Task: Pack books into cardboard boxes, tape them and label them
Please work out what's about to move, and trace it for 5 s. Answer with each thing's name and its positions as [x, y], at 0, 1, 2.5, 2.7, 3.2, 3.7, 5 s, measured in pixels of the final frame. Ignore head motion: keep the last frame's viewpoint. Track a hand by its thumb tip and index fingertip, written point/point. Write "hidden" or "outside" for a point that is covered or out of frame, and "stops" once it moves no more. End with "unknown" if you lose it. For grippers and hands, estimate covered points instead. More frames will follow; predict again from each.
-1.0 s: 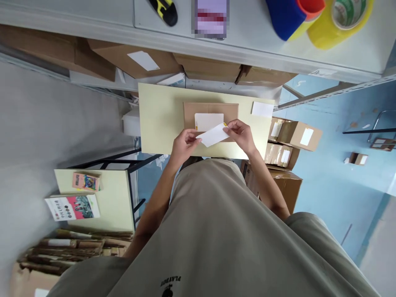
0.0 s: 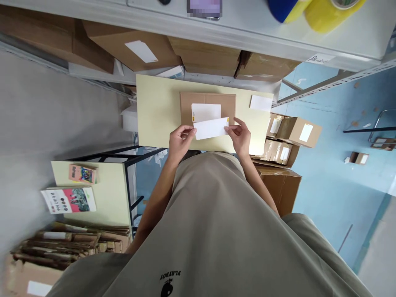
white adhesive label: [211, 128] [207, 113] [207, 114] [208, 113] [207, 111] stops
left hand: [197, 128]/[194, 131] [193, 113]/[192, 113] [192, 113]/[193, 116] [192, 113]/[193, 115] [211, 122]/[209, 108] [202, 121]/[199, 106] [196, 131]/[190, 128]
right hand: [225, 125]/[227, 121] [215, 110]/[221, 115] [221, 113]/[221, 115] [222, 113]/[222, 115] [207, 120]/[208, 107] [205, 123]/[202, 110] [229, 132]/[227, 128]

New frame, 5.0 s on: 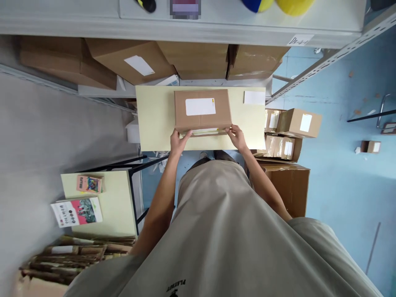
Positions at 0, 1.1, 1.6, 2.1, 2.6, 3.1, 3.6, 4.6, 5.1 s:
small taped cardboard box: [202, 112] [288, 154] [302, 153] [292, 144] [290, 145] stops
small pink book: [89, 184] [89, 184] [89, 184] [89, 184] [89, 184] [89, 184] [89, 184] [93, 180] [58, 201]
left hand: [193, 128]/[187, 127] [272, 151]/[266, 151] [297, 158]/[291, 150] [277, 155]/[284, 151] [227, 148]/[224, 135] [146, 190]/[135, 183] [85, 237]/[85, 231] [68, 223]/[69, 220] [51, 218]/[72, 207]
right hand: [225, 126]/[223, 123] [318, 152]/[311, 155] [320, 151]/[316, 154] [292, 149]/[293, 148] [260, 133]/[254, 128] [147, 175]/[152, 163] [62, 227]/[84, 210] [95, 181]/[97, 175] [50, 204]/[74, 189]

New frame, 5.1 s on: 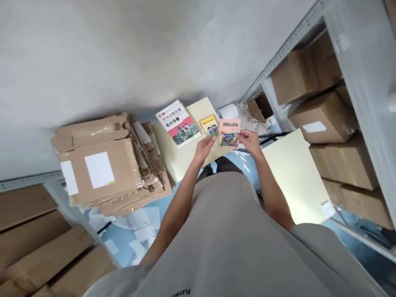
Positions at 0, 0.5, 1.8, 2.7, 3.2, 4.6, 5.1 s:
small pink book: [229, 133] [269, 160] [342, 187] [336, 185] [351, 192] [343, 189] [348, 183]
left hand: [217, 136]/[216, 138] [266, 163]/[258, 162] [347, 201]/[336, 192] [348, 192]/[333, 184] [361, 197]/[343, 185] [357, 196]/[339, 186] [349, 195]/[346, 188]
right hand: [231, 133]/[234, 134] [281, 168]/[274, 164] [351, 197]/[337, 189] [353, 199]/[338, 190] [369, 208]/[345, 197] [363, 204]/[341, 195] [358, 199]/[344, 186]

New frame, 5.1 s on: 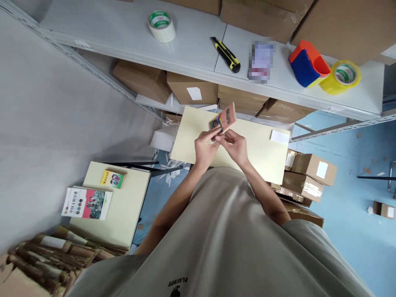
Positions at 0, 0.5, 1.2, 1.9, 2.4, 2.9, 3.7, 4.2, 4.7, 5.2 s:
small pink book: [223, 120] [219, 131] [212, 129] [205, 130] [202, 134] [198, 122] stops
white foam wrapping sheet: hidden hidden hidden hidden hidden [176, 136] [176, 136] [179, 139] [182, 138] [156, 135]
left hand: [223, 135]/[221, 129] [211, 133]/[207, 129] [202, 134]/[199, 137] [191, 131]/[196, 135] [194, 136]/[194, 134] [192, 128]/[193, 125] unknown
right hand: [220, 135]/[217, 129] [227, 135]/[224, 133] [223, 132]/[223, 126] [213, 131]/[214, 136] [209, 138]/[210, 134] [204, 128]/[203, 125] [180, 133]/[179, 133] unknown

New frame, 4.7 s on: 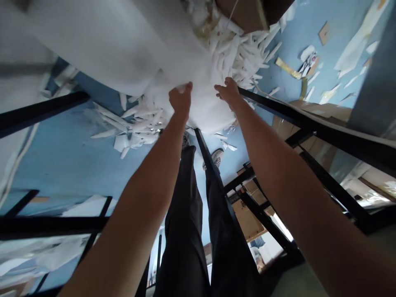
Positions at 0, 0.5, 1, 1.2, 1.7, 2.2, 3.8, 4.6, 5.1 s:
small pink book: [394, 236] [394, 236] [394, 236] [394, 236] [394, 236] [394, 236] [367, 205] outside [343, 245]
white foam wrapping sheet: [201, 87] [176, 112] hidden hidden outside [354, 253] [333, 234] [327, 230] [327, 230]
left hand: [191, 82]/[187, 87] [197, 141]/[207, 133] unknown
right hand: [210, 83]/[213, 79] [213, 81]/[228, 78] unknown

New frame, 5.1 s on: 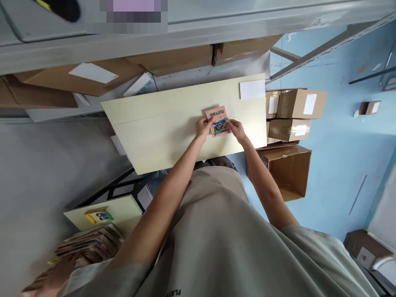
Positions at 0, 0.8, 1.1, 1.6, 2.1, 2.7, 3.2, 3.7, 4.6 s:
small pink book: [218, 121] [216, 121] [213, 121] [212, 122] [212, 122] [209, 122] [198, 126] [194, 126] [193, 132]
white foam wrapping sheet: [183, 132] [182, 131] [179, 131] [176, 132] [173, 133] [167, 132] [164, 134] [165, 135] [155, 146]
left hand: [217, 115]/[212, 121] [208, 120]/[206, 119] [206, 120]/[204, 119] [210, 123]/[205, 122] [219, 128]/[214, 126] [213, 133]/[213, 128] [196, 138]/[193, 139] [190, 139]/[191, 138] [131, 100]/[128, 84]
right hand: [225, 116]/[223, 125] [234, 122]/[233, 126] [223, 127]/[220, 128] [217, 126]/[216, 124] [218, 113]/[219, 117] [208, 116]/[208, 116] [189, 112]/[193, 110] [192, 120]/[187, 116] [144, 93]/[134, 80]

